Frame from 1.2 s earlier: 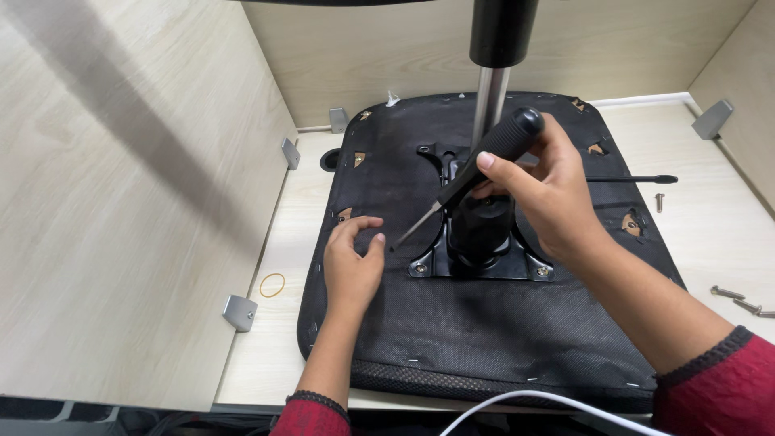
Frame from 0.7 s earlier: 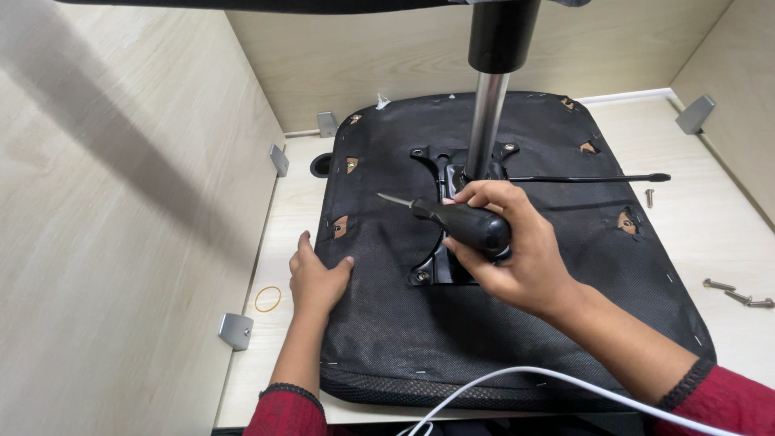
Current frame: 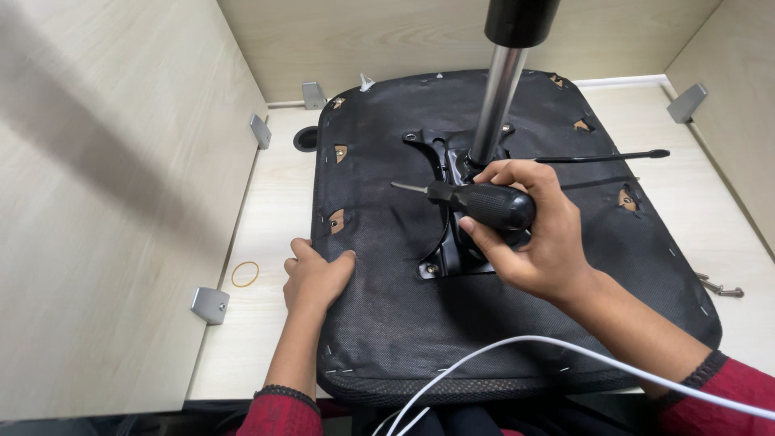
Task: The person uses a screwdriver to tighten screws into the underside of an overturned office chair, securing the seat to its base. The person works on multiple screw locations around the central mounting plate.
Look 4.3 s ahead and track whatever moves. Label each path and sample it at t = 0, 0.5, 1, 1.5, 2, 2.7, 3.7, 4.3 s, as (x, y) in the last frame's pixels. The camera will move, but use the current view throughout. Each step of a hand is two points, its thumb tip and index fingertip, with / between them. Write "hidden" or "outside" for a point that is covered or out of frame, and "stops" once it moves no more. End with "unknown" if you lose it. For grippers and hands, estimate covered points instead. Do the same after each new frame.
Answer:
black-handled screwdriver: (466, 200) (451, 199) (399, 181) (353, 150) (380, 142) (384, 141) (372, 164) (350, 167)
black office chair: (484, 208) (488, 211) (488, 211) (474, 214) (470, 216) (483, 214) stops
long metal screw: (713, 287) (713, 287) (713, 287) (713, 287) (713, 287) (713, 287) (689, 243) hidden
left hand: (352, 258)/(302, 246) (405, 237)/(374, 173) (408, 189)/(402, 169) (385, 161)/(382, 151) (410, 156)/(403, 143) (414, 160)/(402, 140) (403, 180)/(393, 161) (382, 179)/(371, 159)
right hand: (468, 222)/(499, 177) (444, 226)/(470, 186) (493, 215)/(518, 155) (676, 210)/(669, 203) (699, 249)/(691, 253) (733, 244)/(707, 247) (686, 265)/(693, 251) (693, 182)/(686, 178)

